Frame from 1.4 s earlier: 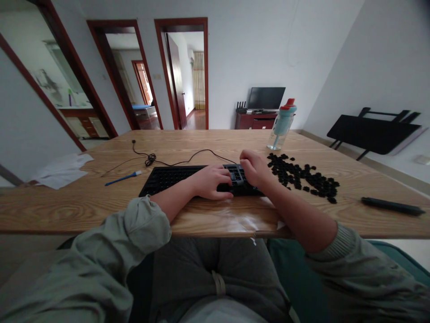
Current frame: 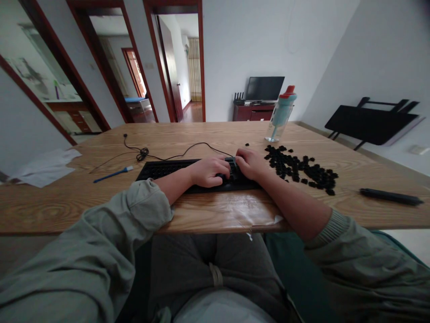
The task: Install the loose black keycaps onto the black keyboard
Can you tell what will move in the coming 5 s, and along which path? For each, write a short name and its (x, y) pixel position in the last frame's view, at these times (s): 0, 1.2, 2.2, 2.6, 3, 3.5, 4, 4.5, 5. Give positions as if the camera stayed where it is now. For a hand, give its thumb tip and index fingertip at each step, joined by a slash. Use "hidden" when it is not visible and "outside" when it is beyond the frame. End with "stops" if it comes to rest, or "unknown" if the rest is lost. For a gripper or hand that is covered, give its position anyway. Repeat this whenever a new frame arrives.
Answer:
small black keycap: hidden hidden (213, 173) (216, 176) (218, 174) (218, 175) (218, 176) (218, 175) (220, 168)
left hand: (220, 181)/(227, 185) (214, 168)/(215, 168) (203, 171)/(213, 174) (204, 174)/(215, 178) (204, 174)/(215, 177) (202, 174)/(216, 177) (203, 175)/(215, 179) (203, 174)/(214, 178) (216, 172)/(220, 167)
right hand: (236, 158)/(236, 163) (231, 167)/(227, 163) (226, 177)/(223, 179) (225, 177)/(222, 179) (230, 177)/(220, 175) (229, 178)/(221, 178) (229, 180)/(222, 181) (228, 178)/(222, 178) (226, 171)/(223, 169)

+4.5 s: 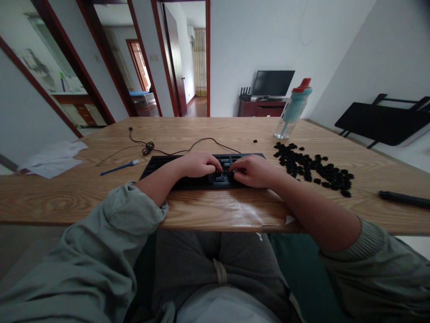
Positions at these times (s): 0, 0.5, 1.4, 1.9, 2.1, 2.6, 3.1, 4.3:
left hand: (211, 169)/(221, 173) (224, 168)/(228, 163) (219, 172)/(223, 172) (218, 177)/(223, 175) (218, 175)/(222, 174) (218, 174)/(222, 176) (218, 177)/(219, 179) (218, 176)/(219, 179)
right hand: (236, 174)/(230, 174) (235, 167)/(230, 165) (234, 172)/(229, 172) (236, 178)/(233, 177) (235, 176)/(231, 172) (235, 177)/(229, 177) (234, 178)/(231, 180) (234, 178)/(230, 180)

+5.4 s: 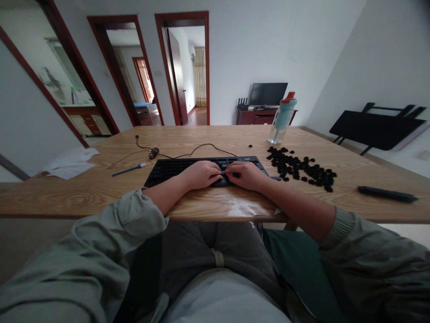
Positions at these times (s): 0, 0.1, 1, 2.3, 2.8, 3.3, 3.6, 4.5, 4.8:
oblong black keycap: hidden hidden hidden hidden hidden hidden hidden (281, 154) (246, 156)
left hand: (222, 177)/(222, 178) (222, 177)/(224, 177) (226, 182)/(227, 177) (224, 181)/(220, 175) (222, 181)/(222, 175) (222, 181)/(223, 174) (241, 206)/(259, 191) unknown
right hand: (229, 175)/(224, 176) (228, 175)/(223, 176) (228, 175)/(225, 176) (231, 177)/(226, 173) (231, 177)/(226, 173) (231, 177)/(226, 174) (248, 174)/(239, 170) (277, 161)/(276, 159) (250, 156)/(246, 154)

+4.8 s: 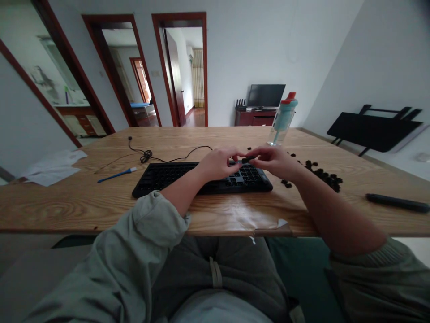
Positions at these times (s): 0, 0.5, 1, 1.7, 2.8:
oblong black keycap: (245, 160) (248, 161) (243, 168) hidden hidden
left hand: (242, 161)/(247, 153) (242, 167)/(245, 161) (247, 172)/(250, 165) (241, 177)/(241, 173) (239, 178)/(240, 175)
right hand: (249, 161)/(245, 158) (252, 162)/(246, 159) (245, 168)/(247, 166) (258, 179)/(257, 185) (261, 180)/(259, 186)

